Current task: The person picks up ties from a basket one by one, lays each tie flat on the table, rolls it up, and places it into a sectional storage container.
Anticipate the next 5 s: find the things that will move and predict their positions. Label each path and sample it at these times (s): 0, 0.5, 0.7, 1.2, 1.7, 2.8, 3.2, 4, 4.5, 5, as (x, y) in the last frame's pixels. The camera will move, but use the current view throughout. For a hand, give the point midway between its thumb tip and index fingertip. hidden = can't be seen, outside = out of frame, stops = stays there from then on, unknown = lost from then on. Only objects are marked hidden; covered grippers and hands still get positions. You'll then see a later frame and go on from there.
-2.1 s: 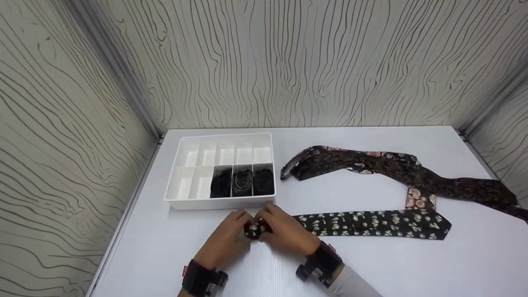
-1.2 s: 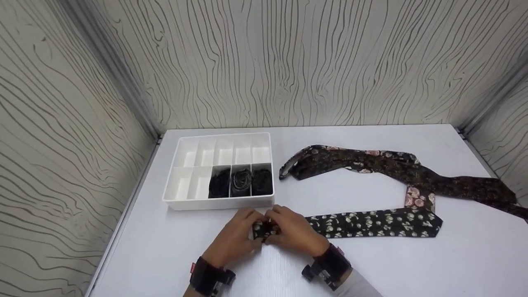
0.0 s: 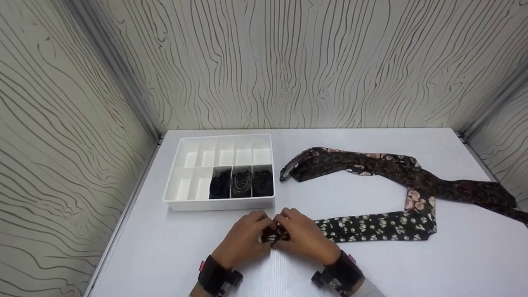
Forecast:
black tie with white flowers: (351, 229) (348, 230) (347, 230) (346, 232) (346, 233) (341, 235) (341, 236) (340, 235) (296, 243) (293, 244)
left hand: (280, 243) (279, 245) (281, 245) (283, 245) (285, 245) (292, 248) (289, 248) (294, 249) (294, 250) (299, 252)
right hand: (280, 242) (282, 244) (283, 243) (284, 245) (285, 244) (291, 247) (292, 246) (294, 247) (295, 250) (296, 251)

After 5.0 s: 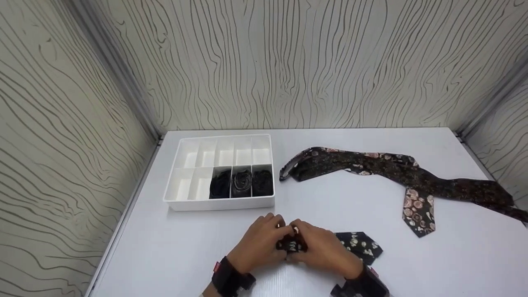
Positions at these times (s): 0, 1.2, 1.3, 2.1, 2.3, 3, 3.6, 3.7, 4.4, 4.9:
black tie with white flowers: (293, 243) (301, 246) stops
left hand: (299, 251) (303, 254) (304, 254) (307, 252) (308, 254) (308, 253) (306, 254) (306, 254) (310, 255) (303, 242)
right hand: (296, 250) (307, 254) (306, 253) (308, 251) (308, 252) (306, 250) (309, 252) stops

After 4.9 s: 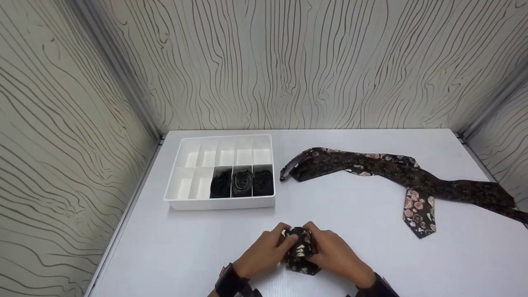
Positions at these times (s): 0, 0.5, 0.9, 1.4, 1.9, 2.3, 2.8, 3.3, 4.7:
black tie with white flowers: (300, 248) (297, 236) (290, 232) (288, 229) (261, 199) (237, 163) (220, 146) (224, 147) (226, 151)
left hand: (303, 242) (303, 230) (302, 236) (299, 236) (272, 203) (247, 169) (228, 151) (231, 154) (228, 162)
right hand: (310, 252) (308, 239) (304, 236) (301, 237) (296, 206) (281, 197) stops

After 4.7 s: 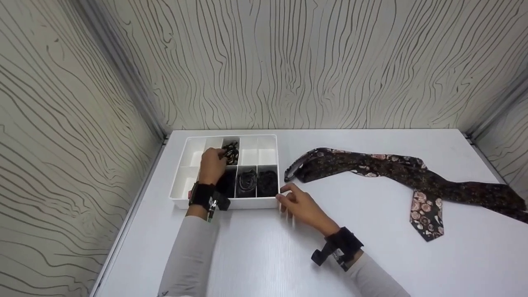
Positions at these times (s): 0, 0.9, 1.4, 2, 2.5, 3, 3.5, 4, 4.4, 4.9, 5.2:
dark brown patterned tie: (412, 177) (413, 177) (406, 185) (405, 191) (357, 180) (335, 193) (328, 232) (329, 238) stops
left hand: (232, 163) (298, 216) (308, 210) (289, 189) (251, 177) (227, 183) (203, 210) (201, 224) stops
right hand: (285, 202) (315, 201) (320, 207) (374, 194) (417, 188) (418, 209) (433, 252) (432, 255) (433, 247) (438, 248) (439, 238)

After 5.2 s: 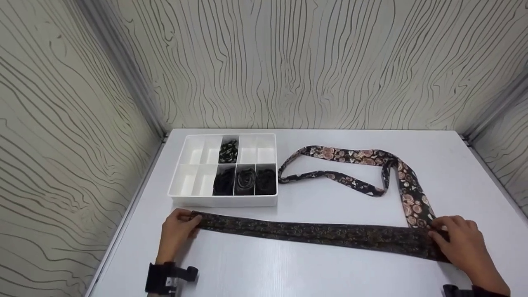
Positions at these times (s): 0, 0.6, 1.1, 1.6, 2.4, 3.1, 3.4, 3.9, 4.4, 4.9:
dark brown patterned tie: (326, 234) (329, 234) (333, 235) (332, 232) (345, 234) (351, 234) (351, 234) (352, 235) (355, 236) (357, 236)
left hand: (203, 223) (218, 222) (229, 223) (237, 230) (235, 237) (241, 234) (246, 236) (251, 235) (257, 237) (267, 239)
right hand: (435, 235) (350, 244) (351, 243) (338, 241) (258, 239) (247, 238) (250, 235) (253, 236) (262, 235) (266, 237)

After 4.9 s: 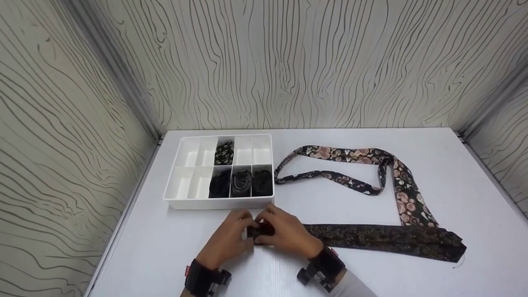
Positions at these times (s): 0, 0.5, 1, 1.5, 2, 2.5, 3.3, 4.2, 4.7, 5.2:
left hand: (264, 240) (270, 240) (271, 242) (271, 242) (276, 244) (282, 247) (282, 246) (282, 246) (286, 248) (288, 250)
right hand: (263, 238) (273, 237) (278, 243) (282, 243) (278, 243) (282, 246) (284, 246) (284, 246) (288, 249) (289, 249)

